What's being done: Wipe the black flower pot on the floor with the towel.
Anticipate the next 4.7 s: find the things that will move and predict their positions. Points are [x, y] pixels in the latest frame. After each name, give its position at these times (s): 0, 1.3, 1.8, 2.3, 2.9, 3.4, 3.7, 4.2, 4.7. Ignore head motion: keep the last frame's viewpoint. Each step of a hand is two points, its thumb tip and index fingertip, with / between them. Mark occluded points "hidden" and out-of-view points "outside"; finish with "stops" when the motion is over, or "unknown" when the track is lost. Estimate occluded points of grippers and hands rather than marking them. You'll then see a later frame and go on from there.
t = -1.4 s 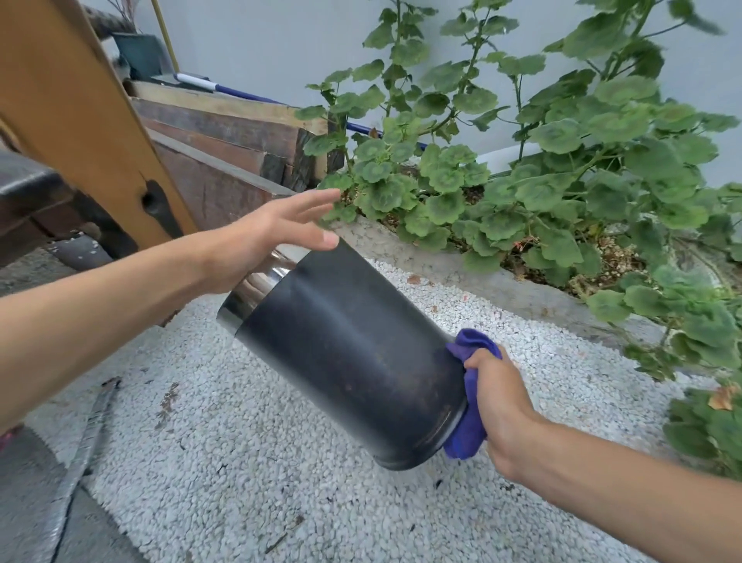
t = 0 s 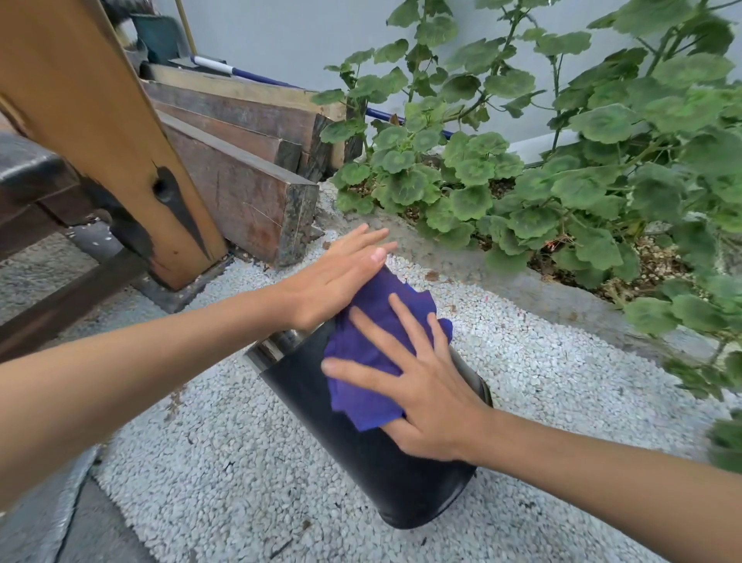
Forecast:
black pot with silver rim: [365, 406] [379, 391] [368, 391] [380, 390] [382, 388] [393, 379] [398, 361] [407, 343] [423, 329]
purple towel: [377, 348] [451, 284] [408, 325] [499, 363] [473, 382] [469, 410] [484, 381] [492, 344] [523, 320]
left hand: [379, 255]/[394, 243] [394, 276]/[408, 237] [381, 267]/[389, 231] [381, 287]/[405, 243] [391, 277]/[435, 244] [413, 264]/[450, 251] [415, 234]/[432, 248] [392, 303]/[411, 285] [456, 293]/[455, 250]
right hand: [375, 410]/[326, 358] [440, 264]/[432, 275] [399, 352]/[399, 289] [504, 337]/[491, 350] [451, 388]/[453, 359] [407, 486]/[492, 370] [429, 453]/[492, 337] [445, 407]/[469, 315] [487, 356]/[487, 312]

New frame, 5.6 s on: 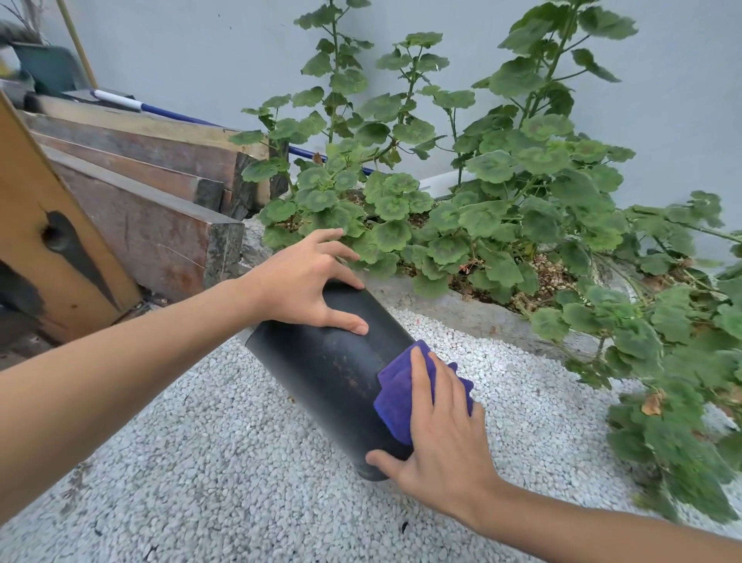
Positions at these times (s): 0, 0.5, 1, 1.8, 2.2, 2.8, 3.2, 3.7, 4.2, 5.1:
black pot with silver rim: [336, 371] [349, 348] [352, 338] [354, 335] [336, 342] [341, 376] [347, 380] [344, 376] [343, 376] [324, 388]
purple towel: [408, 392] [427, 333] [424, 335] [413, 361] [418, 338] [436, 346] [432, 344] [432, 367] [423, 384] [403, 377]
left hand: [367, 332]/[364, 291] [331, 329]/[354, 270] [355, 356]/[375, 263] [350, 355]/[367, 259] [354, 345]/[344, 256] [365, 329]/[352, 281] [372, 358]/[369, 284] [383, 354]/[388, 274] [359, 333]/[356, 288] [291, 354]/[280, 302]
right hand: [363, 459]/[419, 349] [402, 391]/[428, 297] [415, 375]/[428, 299] [418, 396]/[402, 368] [419, 346]/[422, 345] [440, 338]/[449, 304] [428, 305]/[423, 304] [434, 356]/[444, 320] [422, 383]/[441, 338] [408, 366]/[420, 326]

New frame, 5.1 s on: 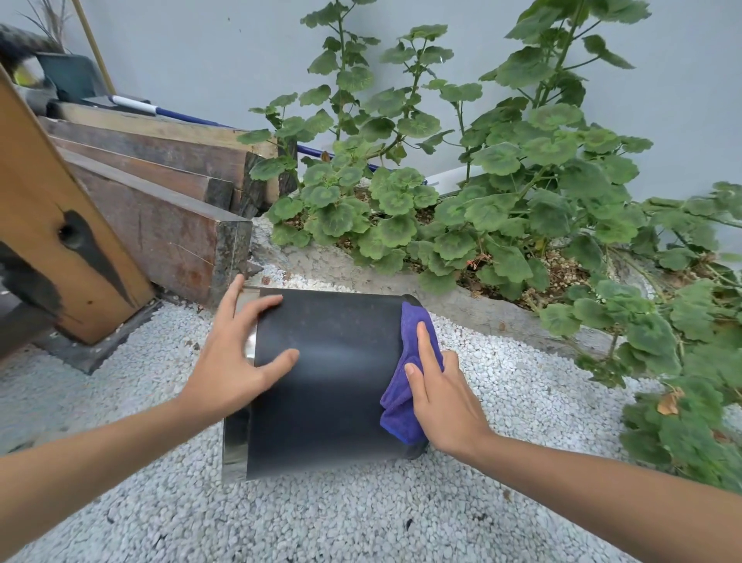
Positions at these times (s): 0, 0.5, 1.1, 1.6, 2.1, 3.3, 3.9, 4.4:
black pot with silver rim: [327, 383] [331, 388] [322, 396] [319, 401] [314, 396] [297, 408] [310, 414] [310, 382]
purple towel: [407, 374] [419, 368] [417, 390] [407, 424] [400, 420] [389, 415] [386, 456] [387, 407]
left hand: [294, 350]/[283, 298] [326, 303]/[323, 276] [351, 307]/[337, 289] [327, 310]/[327, 317] [288, 337]/[295, 309] [306, 312]/[304, 308] [330, 313]/[330, 308] [310, 291]/[316, 292]
right hand: [412, 362]/[424, 322] [425, 338]/[429, 311] [423, 365]/[424, 338] [410, 404]/[425, 363] [410, 397]/[419, 360] [365, 401]/[393, 357] [340, 535]/[405, 403] [343, 469]/[404, 353]

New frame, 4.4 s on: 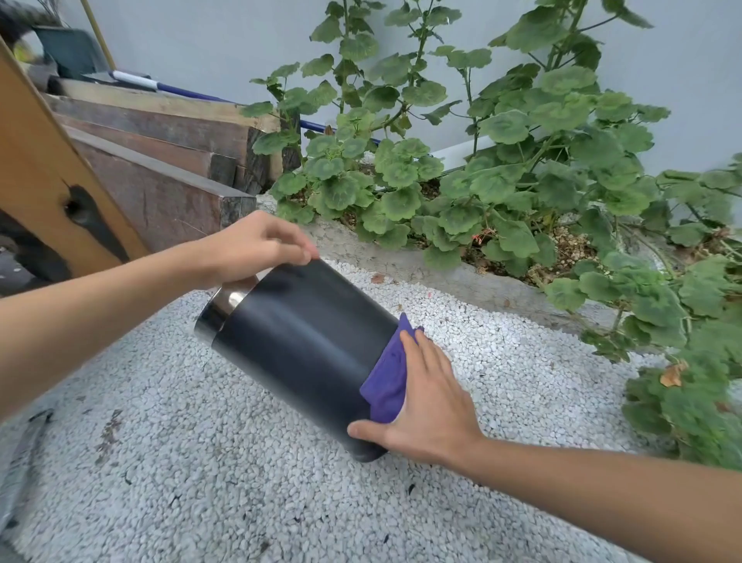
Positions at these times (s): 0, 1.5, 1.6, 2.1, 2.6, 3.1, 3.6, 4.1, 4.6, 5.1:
black pot with silver rim: [313, 348] [335, 315] [335, 316] [339, 309] [377, 284] [364, 282] [362, 281] [369, 280] [370, 279] [376, 281]
purple towel: [388, 374] [405, 311] [404, 314] [415, 316] [458, 284] [437, 273] [441, 287] [433, 313] [416, 348] [419, 362]
left hand: [312, 259]/[319, 261] [359, 326]/[370, 243] [359, 326]/[369, 244] [378, 314]/[373, 239] [386, 288]/[408, 213] [381, 283]/[390, 201] [382, 282]/[390, 201] [382, 285]/[390, 204] [384, 284]/[390, 203] [393, 288]/[398, 205]
right hand: [345, 430]/[406, 323] [387, 328]/[410, 278] [379, 337]/[406, 285] [378, 397]/[408, 301] [422, 327]/[453, 242] [409, 303]/[437, 241] [413, 341]/[436, 286] [477, 371]/[429, 330] [468, 413]/[414, 378] [449, 393]/[430, 391]

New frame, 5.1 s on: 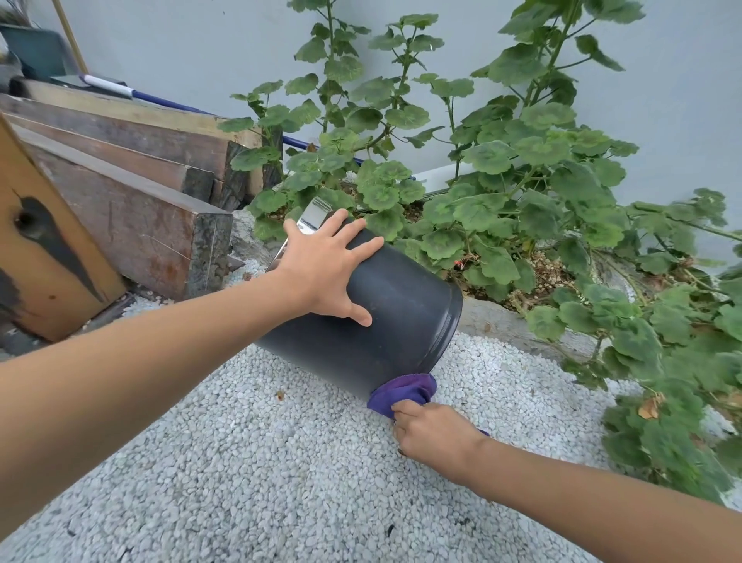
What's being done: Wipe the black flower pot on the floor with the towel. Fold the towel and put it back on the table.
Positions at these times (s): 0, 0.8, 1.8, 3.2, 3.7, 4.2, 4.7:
black pot with silver rim: [357, 308] [373, 332] [406, 346] [243, 295] stops
purple towel: [401, 392] [513, 329] [528, 342] [346, 243] outside hidden hidden
left hand: [375, 318]/[381, 232] [424, 301]/[443, 229] [305, 304]/[306, 297] [277, 234]/[286, 207] outside unknown
right hand: [432, 426]/[412, 424] [452, 230]/[474, 280] [486, 279]/[512, 288] [319, 213]/[322, 196] outside unknown

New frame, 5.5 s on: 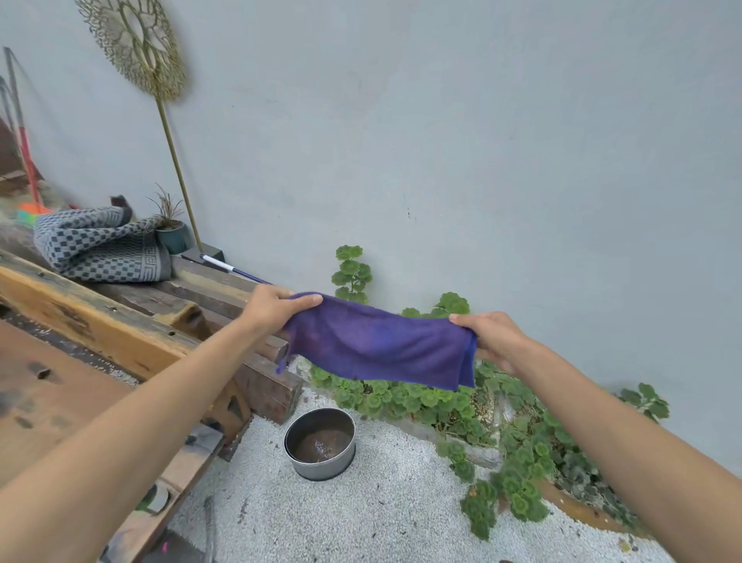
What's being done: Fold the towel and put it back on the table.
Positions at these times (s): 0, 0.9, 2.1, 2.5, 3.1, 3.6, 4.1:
purple towel: [380, 344] [377, 418] [308, 406] [245, 457] outside outside outside
left hand: [321, 301]/[302, 318] [394, 381]/[373, 401] [261, 399]/[272, 398] [192, 473]/[207, 467] outside outside outside
right hand: [447, 321]/[451, 330] [386, 398]/[374, 386] [347, 394]/[346, 377] [295, 432]/[297, 428] outside outside outside

